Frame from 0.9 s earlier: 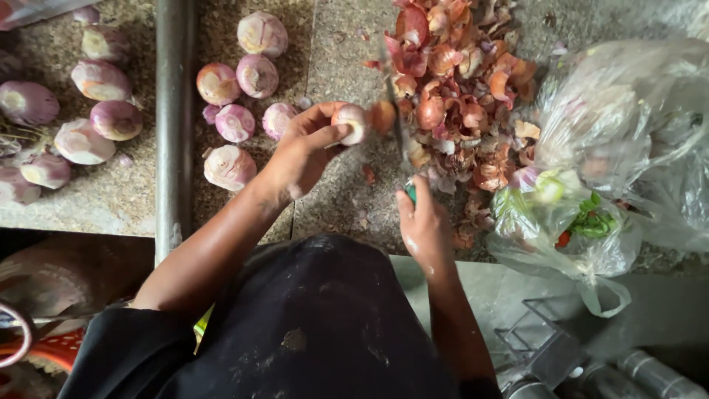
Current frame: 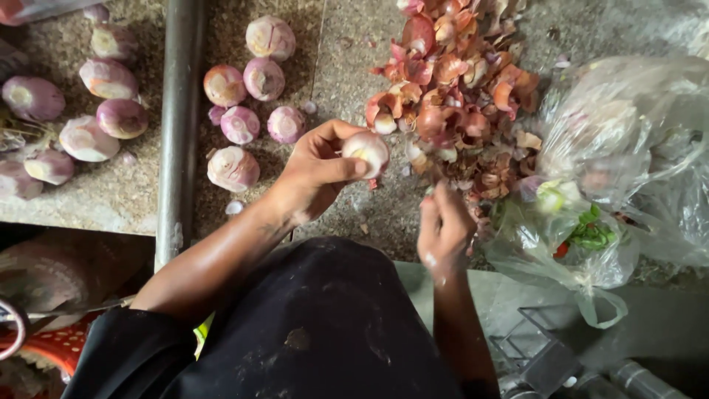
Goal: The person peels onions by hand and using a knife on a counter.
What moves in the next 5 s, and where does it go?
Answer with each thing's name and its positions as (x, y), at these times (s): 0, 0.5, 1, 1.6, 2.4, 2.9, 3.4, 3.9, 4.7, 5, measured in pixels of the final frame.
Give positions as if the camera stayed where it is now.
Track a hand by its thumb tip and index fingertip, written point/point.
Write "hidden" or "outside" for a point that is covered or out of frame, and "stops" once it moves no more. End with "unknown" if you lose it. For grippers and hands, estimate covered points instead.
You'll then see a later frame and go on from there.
small pale pink onion: (364, 154) (355, 171) (366, 145) (353, 171) (370, 177) (373, 186) (360, 164) (365, 171) (365, 182) (360, 161)
long knife with green handle: (428, 155) (391, 155) (351, 135) (428, 141) (462, 108) (481, 99) (341, 145) (448, 106) (457, 103) (409, 167)
left hand: (365, 166)/(367, 137) (349, 169)/(351, 155) (360, 166)/(369, 124) (341, 184)/(367, 169) (379, 196)/(383, 140) (383, 211)/(385, 173) (372, 183)/(373, 159) (372, 191)/(370, 162) (365, 204)/(366, 175) (371, 176)/(358, 151)
right hand: (430, 196)/(436, 181) (406, 187)/(411, 164) (397, 205)/(408, 180) (424, 176)/(426, 157) (392, 201)/(426, 167) (421, 164)/(443, 155) (403, 214)/(408, 188) (429, 193)/(454, 163) (452, 179)/(460, 158) (418, 201)/(419, 180)

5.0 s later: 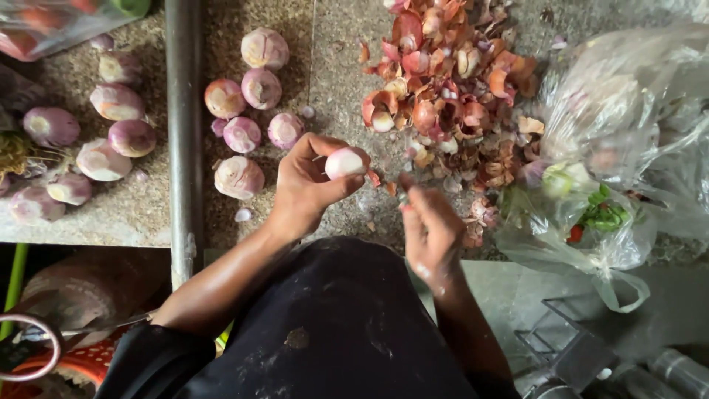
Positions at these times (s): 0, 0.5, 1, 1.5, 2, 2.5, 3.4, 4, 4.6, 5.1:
small pale pink onion: (346, 165) (352, 181) (360, 171) (350, 166) (350, 161) (346, 160) (348, 174) (348, 185) (322, 170) (106, 189)
long knife with green handle: (397, 166) (419, 108) (389, 156) (356, 145) (329, 135) (399, 156) (421, 142) (417, 123) (466, 81) (403, 75)
left hand: (358, 179)/(342, 155) (357, 205)/(348, 174) (366, 188)/(343, 166) (361, 180)/(335, 161) (359, 180)/(331, 158) (355, 179)/(338, 150) (349, 191)/(335, 165) (354, 206)/(332, 177) (329, 188)/(317, 155) (115, 181)/(86, 172)
right hand: (410, 199)/(408, 178) (433, 177)/(436, 155) (407, 191)/(410, 170) (399, 195)/(403, 175) (398, 207)/(399, 188) (415, 204)/(419, 186) (426, 176)/(421, 155) (425, 173)/(423, 164) (443, 172)/(449, 160) (409, 181)/(420, 153)

